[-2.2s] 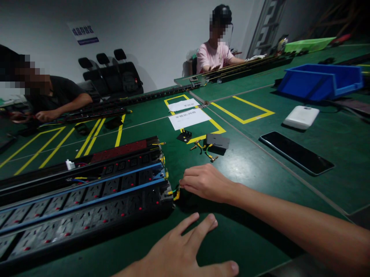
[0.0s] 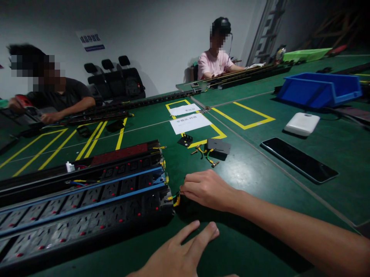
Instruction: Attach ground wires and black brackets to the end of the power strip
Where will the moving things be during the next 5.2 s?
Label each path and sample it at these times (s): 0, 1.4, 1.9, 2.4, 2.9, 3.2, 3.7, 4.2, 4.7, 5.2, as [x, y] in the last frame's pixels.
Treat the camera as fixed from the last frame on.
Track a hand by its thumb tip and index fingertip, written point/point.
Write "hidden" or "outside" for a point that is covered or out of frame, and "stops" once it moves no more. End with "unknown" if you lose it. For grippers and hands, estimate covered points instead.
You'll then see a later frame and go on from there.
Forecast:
left hand: outside/[242, 272] outside/[246, 275] outside/[242, 264] outside/[248, 276] outside/[229, 244] outside/[217, 236] [210, 272]/[217, 250] outside/[215, 247] outside/[214, 255] outside/[217, 258]
right hand: [182, 189]/[184, 193] [182, 190]/[182, 191] [182, 190]/[184, 192] [181, 190]/[184, 192] [185, 189]/[181, 186] [203, 150]/[196, 148] [186, 178]/[179, 179] [172, 186]/[171, 185] [171, 188]/[170, 189] [171, 187]/[170, 191]

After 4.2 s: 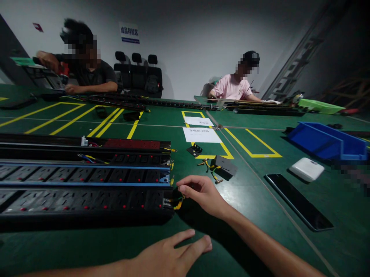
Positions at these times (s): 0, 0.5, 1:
left hand: outside/[205, 259] outside/[202, 266] outside/[205, 271]

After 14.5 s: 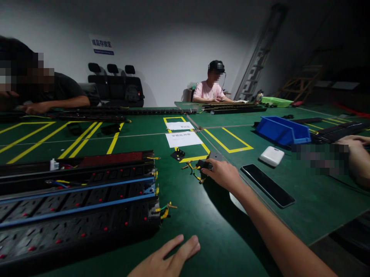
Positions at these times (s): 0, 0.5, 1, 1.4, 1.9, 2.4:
black flat bracket: [204, 165] [201, 163] [201, 163] [201, 163] [200, 164] [206, 157]
right hand: [204, 169]/[205, 163] [206, 166]/[204, 163] [205, 166]/[204, 163] [205, 166]/[204, 162] [205, 165]/[203, 162] [209, 154]/[207, 151]

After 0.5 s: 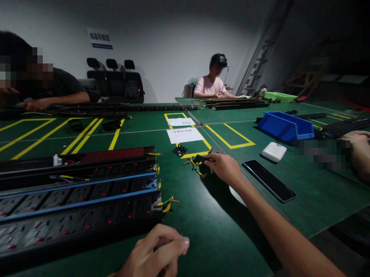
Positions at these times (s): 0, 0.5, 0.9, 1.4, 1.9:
black flat bracket: [202, 158] [202, 158] [202, 159] [201, 159] [208, 152]
right hand: [207, 161]/[205, 158] [207, 162]/[205, 158] [207, 162]/[205, 158] [206, 160]/[204, 158] [211, 149]/[209, 147]

